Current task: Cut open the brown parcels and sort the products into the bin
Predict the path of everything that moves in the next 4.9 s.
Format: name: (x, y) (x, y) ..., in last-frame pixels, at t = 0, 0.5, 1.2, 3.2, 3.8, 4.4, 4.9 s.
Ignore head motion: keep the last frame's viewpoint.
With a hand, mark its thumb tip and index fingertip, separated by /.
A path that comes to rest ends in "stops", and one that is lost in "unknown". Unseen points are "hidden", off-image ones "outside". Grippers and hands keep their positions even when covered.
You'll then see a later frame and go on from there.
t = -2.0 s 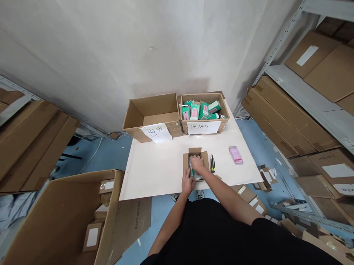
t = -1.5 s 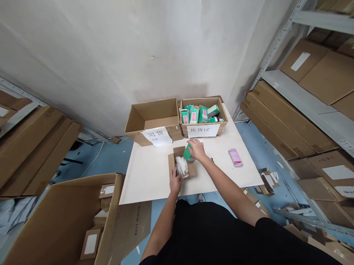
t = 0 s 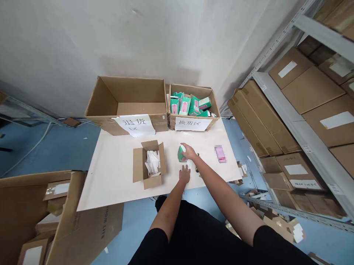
green product carton: (181, 154) (182, 156) (183, 161) hidden (192, 169) stops
pale bottle with silver cap: hidden hidden hidden (188, 149) (187, 152) (186, 139) (184, 142)
white scrap of packing foam: (185, 168) (172, 172) (165, 157) hidden hidden hidden hidden
left hand: (191, 176)/(192, 170) (169, 187)/(173, 176) (167, 168)/(168, 156) unknown

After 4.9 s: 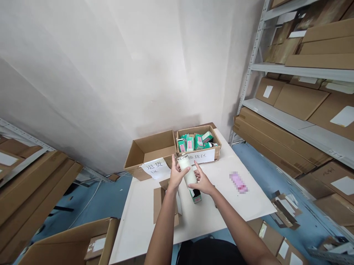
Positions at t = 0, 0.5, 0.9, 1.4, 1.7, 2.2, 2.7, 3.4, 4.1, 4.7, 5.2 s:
green product carton: (196, 195) (196, 195) (196, 195) (196, 195) (195, 191) (194, 194) (194, 194) (196, 177) (197, 131) (201, 136) (201, 136)
pale bottle with silver cap: (187, 171) (189, 170) (190, 170) (196, 181) (201, 177) (196, 183) (195, 191) hidden hidden hidden hidden
left hand: (190, 166)/(172, 154) (191, 167)/(175, 154) (191, 169)/(177, 157) (199, 182)/(186, 166) (198, 199)/(194, 185) (198, 196)/(191, 191) (196, 196)/(191, 190) (194, 179)/(191, 175) (195, 130)/(191, 125) (178, 155)/(174, 147) (170, 218)/(170, 208)
right hand: (188, 186)/(195, 161) (188, 185)/(197, 160) (189, 184)/(198, 161) (192, 172)/(191, 165) (199, 172)/(199, 166) (195, 178)/(195, 172) (194, 194)/(193, 188) (197, 177)/(198, 173) (197, 128)/(198, 126) (192, 155)/(192, 145) (167, 207)/(162, 199)

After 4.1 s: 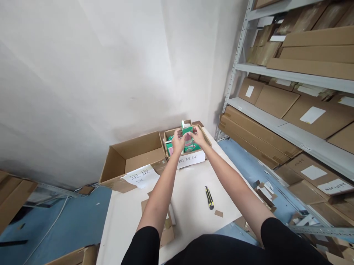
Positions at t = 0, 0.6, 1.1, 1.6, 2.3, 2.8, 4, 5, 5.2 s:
small open cardboard box with white padding: (166, 220) (166, 220) (151, 216) (161, 210) (318, 234) hidden hidden hidden hidden
left hand: (186, 132)/(182, 127) (169, 161)/(164, 153) (164, 233)/(164, 221) (162, 233)/(167, 227) (269, 236)/(272, 234) outside (224, 238)/(224, 221) outside outside
right hand: (188, 131)/(189, 128) (185, 160)/(184, 149) (160, 222)/(154, 213) (181, 229)/(179, 211) (283, 247)/(284, 237) outside (240, 234)/(238, 214) outside outside

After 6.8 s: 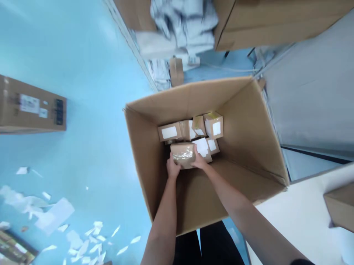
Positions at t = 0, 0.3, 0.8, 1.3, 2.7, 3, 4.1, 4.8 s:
taped brown parcel with white labels: (183, 155) (188, 156) (346, 264) outside outside outside stops
left hand: (179, 164)/(170, 152) (182, 175)/(175, 154) outside outside outside outside outside outside
right hand: (191, 165)/(196, 145) (195, 176)/(203, 146) outside outside outside outside outside outside

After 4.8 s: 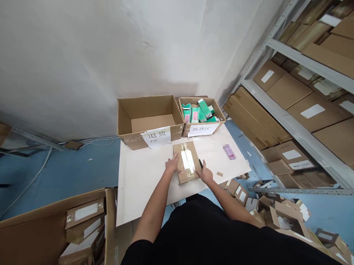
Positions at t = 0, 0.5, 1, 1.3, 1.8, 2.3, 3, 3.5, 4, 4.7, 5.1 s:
taped brown parcel with white labels: (187, 162) (170, 165) (170, 161) (171, 162) (171, 163) (171, 163) (171, 164) (172, 164) (172, 163) (182, 160) (173, 161)
yellow and black utility knife: (201, 166) (189, 147) (199, 162) (194, 159) (193, 157) (194, 162) (195, 167) (197, 168) (192, 161) (198, 163) (192, 145)
left hand: (183, 175)/(181, 154) (173, 174)/(165, 169) (180, 171)/(175, 161) (181, 171)/(175, 161) unknown
right hand: (197, 170)/(204, 161) (187, 150)/(190, 146) (196, 160)/(198, 164) (192, 159)/(195, 163) (193, 160)/(195, 162) (194, 164)/(197, 167) (196, 169)/(197, 171) (197, 169)/(199, 173) (187, 167)/(192, 165) (192, 167)/(199, 164) (187, 151)/(194, 148)

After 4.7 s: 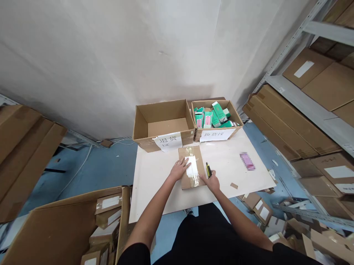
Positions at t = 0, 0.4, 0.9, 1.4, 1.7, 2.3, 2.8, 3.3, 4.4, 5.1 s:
taped brown parcel with white labels: (192, 166) (182, 166) (182, 169) (182, 168) (182, 168) (182, 169) (181, 163) (199, 167) (185, 167) (187, 166)
yellow and black utility knife: (209, 171) (204, 152) (207, 160) (202, 161) (203, 165) (209, 172) (205, 160) (214, 156) (203, 168) (183, 151)
left hand: (183, 174)/(191, 164) (183, 182)/(182, 170) (186, 172)/(182, 163) (186, 172)/(183, 162) (185, 171)/(182, 162) (185, 170)/(182, 162) (180, 167)/(177, 159) (192, 172)/(188, 166) (175, 173)/(174, 170) (187, 174)/(179, 158)
right hand: (202, 175)/(209, 172) (198, 158)/(205, 154) (206, 162)/(207, 161) (203, 166)/(203, 163) (205, 172)/(204, 168) (207, 175)/(209, 170) (198, 162)/(203, 163) (211, 153)/(211, 158) (198, 162)/(197, 166) (182, 154)/(184, 153)

